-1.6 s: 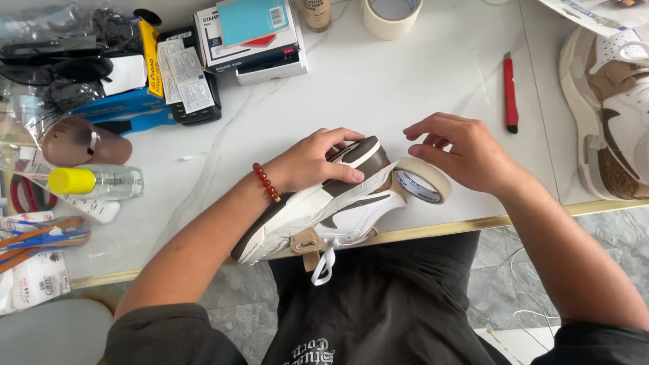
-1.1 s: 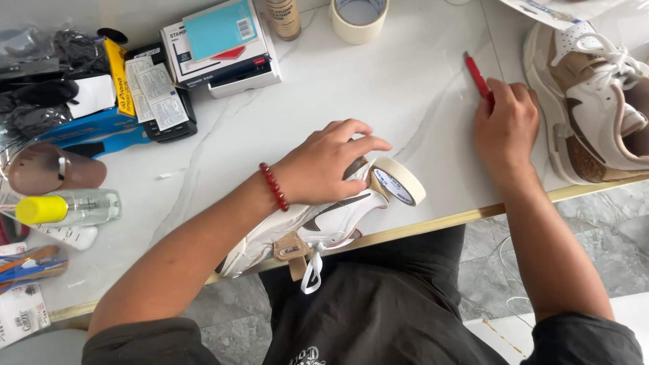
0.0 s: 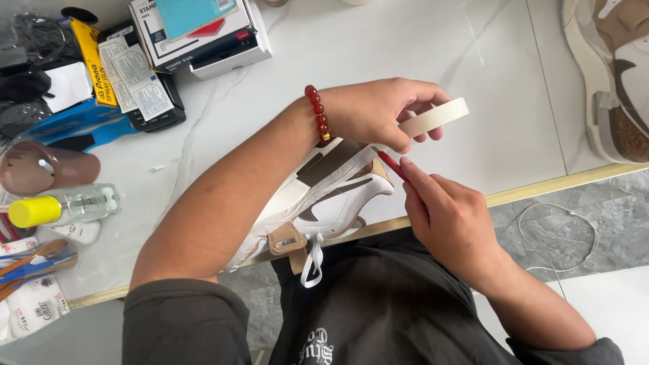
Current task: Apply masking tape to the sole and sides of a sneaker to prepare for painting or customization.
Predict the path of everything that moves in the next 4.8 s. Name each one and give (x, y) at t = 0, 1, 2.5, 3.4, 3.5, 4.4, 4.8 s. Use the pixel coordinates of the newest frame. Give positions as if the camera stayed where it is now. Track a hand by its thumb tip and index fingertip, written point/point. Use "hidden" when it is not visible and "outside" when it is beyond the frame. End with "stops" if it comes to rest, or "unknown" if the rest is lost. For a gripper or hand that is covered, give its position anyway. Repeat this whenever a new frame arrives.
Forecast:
white and brown sneaker: (319, 203) (309, 203) (296, 222) (295, 212) stops
narrow masking tape roll: (433, 119) (421, 95) (260, 157) (164, 193) (127, 276) (228, 357) (141, 195)
red utility knife: (398, 170) (385, 163) (368, 145) (409, 118) (416, 117) (442, 122) (446, 112)
left hand: (403, 151)/(451, 114) (400, 131)/(438, 71) (288, 199)/(270, 137) (224, 231)/(173, 174) (218, 320)/(95, 286) outside (172, 224)/(162, 202)
right hand: (408, 188)/(402, 160) (402, 189)/(391, 157) (332, 191)/(372, 168) (374, 149)/(398, 161) (379, 145)/(399, 156) (404, 136)/(411, 153) (443, 121)/(459, 121)

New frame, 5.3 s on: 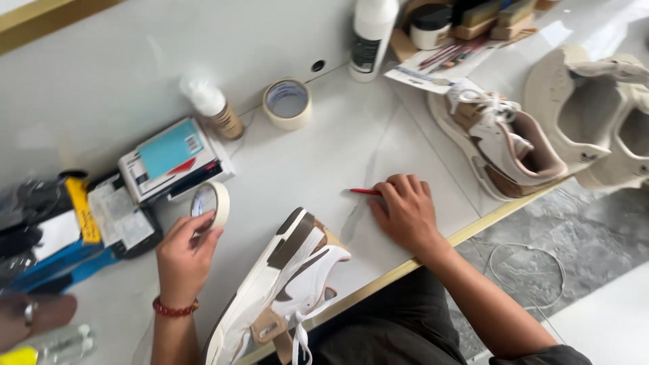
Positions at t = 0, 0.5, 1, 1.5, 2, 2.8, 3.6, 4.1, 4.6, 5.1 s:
white and brown sneaker: (497, 142) (497, 142) (496, 141) (452, 158) (447, 148) (395, 139) stops
narrow masking tape roll: (209, 208) (217, 221) (221, 225) (223, 224) (220, 226) (191, 290) (260, 258) (269, 233) (269, 239) (232, 255)
left hand: (220, 229)/(213, 213) (227, 246)/(225, 236) (231, 250)/(232, 238) (233, 252)/(233, 238) (222, 253)/(227, 239) (224, 328)/(213, 326) (243, 284)/(230, 259) (242, 262)/(239, 251) (246, 270)/(234, 252) (236, 275)/(221, 267)
right hand: (375, 199)/(380, 188) (449, 199)/(476, 192) (483, 182)/(538, 158) (502, 194)/(518, 169) (495, 183)/(504, 161) (337, 253)/(336, 239) (280, 256)/(256, 249) (278, 260)/(261, 250) (303, 252)/(268, 245) (251, 269)/(246, 268)

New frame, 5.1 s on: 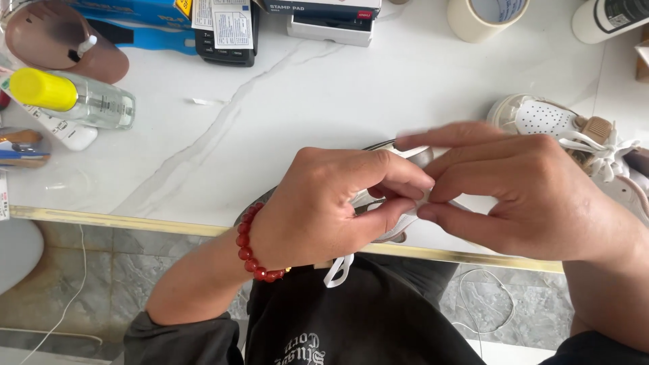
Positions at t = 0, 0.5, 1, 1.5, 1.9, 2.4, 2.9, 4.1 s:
narrow masking tape roll: (424, 177) (463, 209) (449, 195) (449, 197) (370, 260) (307, 207) (168, 127) (170, 102)
wide masking tape roll: (487, 15) (487, 15) (487, 15) (487, 15) (487, 15) (487, 15) (484, 20) (504, 156)
left hand: (411, 203)/(418, 188) (346, 207)/(338, 178) (345, 209)/(334, 186) (346, 211)/(335, 186) (367, 296)/(326, 204) (305, 247)/(259, 194) (194, 148)/(129, 109) (193, 168)/(174, 149)
right hand: (430, 209)/(425, 203) (382, 183)/(398, 190) (374, 184)/(388, 173) (380, 180)/(399, 174) (366, 248)/(369, 229) (407, 187)/(411, 152) (464, 47)/(482, 25) (476, 193)/(483, 188)

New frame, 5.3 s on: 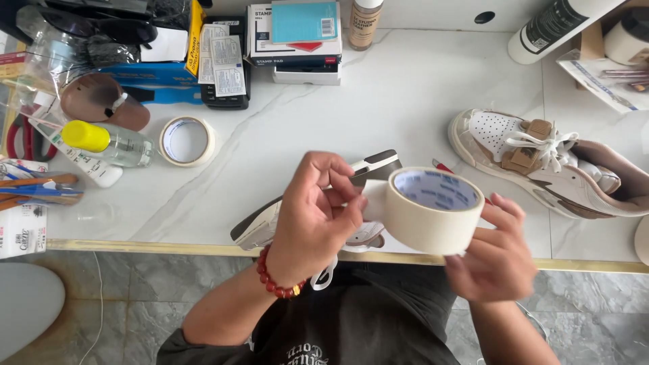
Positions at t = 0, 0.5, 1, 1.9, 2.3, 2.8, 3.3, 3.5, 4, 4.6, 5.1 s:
white and brown sneaker: (553, 164) (553, 164) (553, 164) (553, 164) (553, 164) (529, 147) (541, 139) (459, 125) (425, 90) (433, 80) (463, 93)
wide masking tape roll: (433, 209) (420, 274) (439, 260) (422, 274) (481, 322) (483, 344) (461, 325) (455, 313) (440, 304) (440, 309) (445, 310)
left hand: (363, 203)/(350, 173) (376, 260)/(362, 238) (368, 250)/(354, 232) (417, 310)/(429, 299) (416, 253)/(422, 226) (582, 195)/(600, 175) (526, 127)/(560, 114) (452, 92)/(482, 87) (399, 55)/(419, 52) (407, 42)/(430, 35) (448, 81)/(448, 86)
right hand: (443, 242)/(456, 239) (408, 296)/(426, 268) (427, 286)/(441, 253) (414, 305)/(410, 293) (465, 302)/(454, 300) (477, 296)/(459, 293) (460, 279)/(443, 274) (455, 267)/(437, 264) (441, 260)/(425, 260) (437, 265)/(423, 261) (445, 263)/(428, 259)

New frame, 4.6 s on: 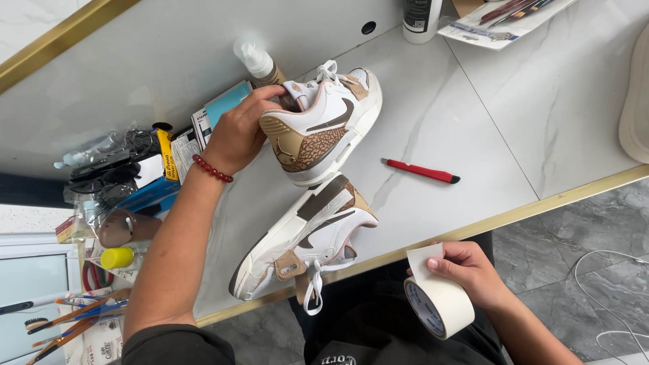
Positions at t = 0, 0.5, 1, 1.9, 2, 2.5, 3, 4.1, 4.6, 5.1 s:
white and brown sneaker: (302, 243) (302, 243) (298, 253) (318, 277) (303, 272) stops
white and brown sneaker: (324, 124) (357, 116) (345, 143) stops
wide masking tape roll: (439, 305) (439, 304) (400, 261) (375, 298) (377, 294) (370, 314) (368, 312) (347, 268) stops
left hand: (274, 120)/(280, 110) (322, 124)/(324, 127) (293, 216)/(297, 217) (287, 243)/(286, 229) (286, 262)/(281, 258) (318, 299)/(301, 266) (317, 274)/(294, 266) (298, 271)/(290, 261) (297, 269)/(290, 254) (296, 267)/(289, 249)
right hand: (430, 262)/(418, 264) (430, 258)/(417, 261) (363, 225)/(364, 236) (322, 278)/(349, 280) (324, 273)/(352, 275) (335, 309)/(354, 302) (338, 282)/(357, 287) (330, 258)/(348, 266) stops

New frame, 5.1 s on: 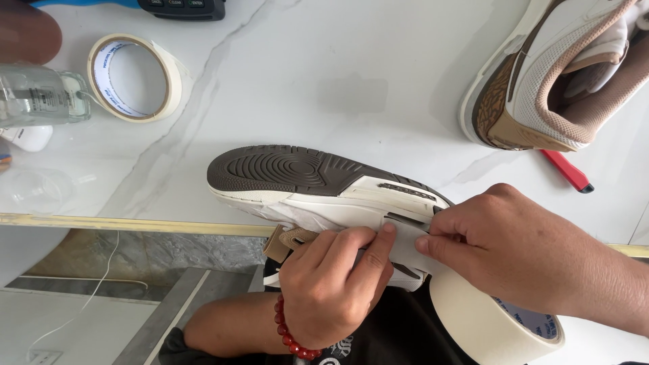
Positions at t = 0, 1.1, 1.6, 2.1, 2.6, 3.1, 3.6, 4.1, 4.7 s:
wide masking tape roll: (495, 319) (496, 317) (490, 310) (484, 305) (502, 303) (502, 305) (492, 303) (482, 302) (480, 298)
left hand: (378, 247)/(388, 223) (390, 248)/(379, 239) (389, 244)/(383, 234) (388, 235)/(384, 229) (391, 231)/(392, 226) (390, 237)/(390, 235) (400, 256)/(408, 251) (390, 240)/(394, 232) (392, 239)/(389, 234)
right hand: (424, 243)/(452, 268) (430, 242)/(461, 270) (431, 242)/(467, 272) (433, 249)/(463, 275) (440, 242)/(450, 265) (439, 247)/(441, 264) (429, 256)/(433, 274) (431, 252)/(445, 276) (437, 250)/(450, 274)

